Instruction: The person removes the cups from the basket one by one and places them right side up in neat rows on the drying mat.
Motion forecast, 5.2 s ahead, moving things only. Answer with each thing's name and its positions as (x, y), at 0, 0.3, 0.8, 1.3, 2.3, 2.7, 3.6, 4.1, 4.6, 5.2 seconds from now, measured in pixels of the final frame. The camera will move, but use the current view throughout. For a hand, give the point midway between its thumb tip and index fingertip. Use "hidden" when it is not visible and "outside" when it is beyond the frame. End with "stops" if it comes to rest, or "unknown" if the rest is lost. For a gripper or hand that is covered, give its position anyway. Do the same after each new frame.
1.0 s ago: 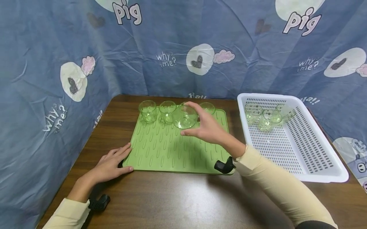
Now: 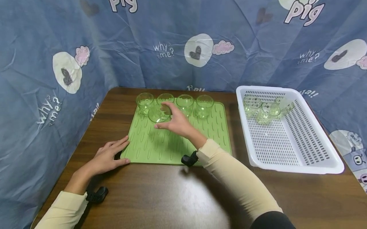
clear green glass cup: (159, 113) (149, 121) (143, 130) (137, 135) stops
right hand: (153, 115) (143, 121) (137, 127) (131, 131) (130, 131) (145, 127) (247, 95) (279, 95) (284, 100) (276, 104)

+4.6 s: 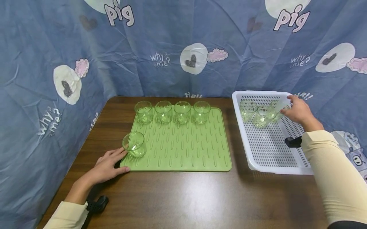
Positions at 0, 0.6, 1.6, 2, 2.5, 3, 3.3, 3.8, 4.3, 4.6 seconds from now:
clear green glass cup: (276, 111) (276, 110) (277, 107) (285, 100) (289, 89) (267, 81) (251, 80) (234, 82) (198, 102) (191, 110)
right hand: (279, 103) (272, 107) (275, 104) (282, 95) (282, 83) (261, 79) (245, 79) (228, 80) (192, 100) (184, 109)

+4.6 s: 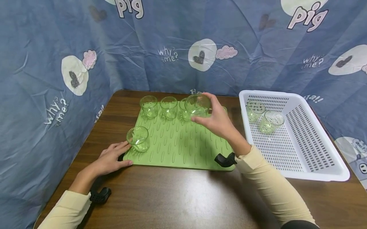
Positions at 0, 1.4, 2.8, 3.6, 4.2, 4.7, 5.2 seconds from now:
clear green glass cup: (197, 107) (164, 139) stops
right hand: (191, 106) (159, 136) (160, 135) (229, 116) (263, 106) (276, 105) (274, 109)

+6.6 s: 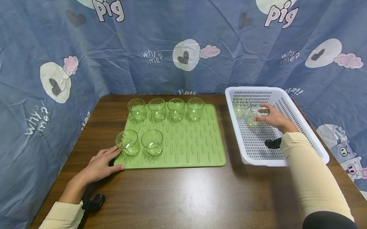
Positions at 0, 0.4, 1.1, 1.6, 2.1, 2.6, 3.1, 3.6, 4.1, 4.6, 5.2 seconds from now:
clear green glass cup: (257, 116) (259, 113) (259, 97) (237, 97) (214, 108) (192, 127) (183, 137) (177, 142) stops
right hand: (251, 111) (253, 108) (252, 92) (228, 96) (207, 108) (185, 126) (176, 135) (171, 140) (172, 139) (169, 139) (182, 128)

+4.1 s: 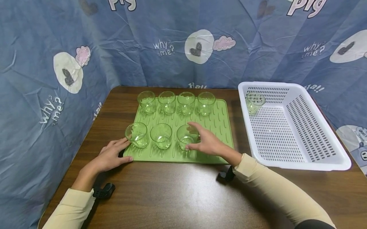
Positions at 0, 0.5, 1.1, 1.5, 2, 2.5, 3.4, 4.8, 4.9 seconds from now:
clear green glass cup: (255, 103) (255, 103) (255, 103) (255, 103) (255, 103) (255, 103) (256, 104) (265, 95) (267, 92)
right hand: (181, 134) (178, 134) (191, 124) (237, 95) (254, 92) (257, 91) (249, 97) (256, 90) (257, 88)

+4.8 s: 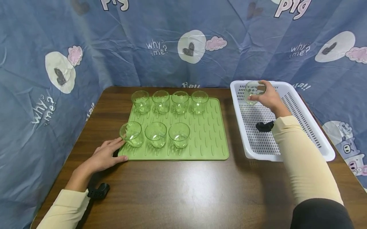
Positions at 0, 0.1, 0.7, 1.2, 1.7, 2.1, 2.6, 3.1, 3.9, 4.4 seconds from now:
clear green glass cup: (254, 92) (256, 89) (252, 81) (236, 85) (220, 102) (210, 122) (206, 131) (205, 133) (204, 136) (204, 137)
right hand: (247, 89) (248, 87) (245, 77) (229, 83) (212, 101) (203, 120) (199, 128) (197, 130) stops

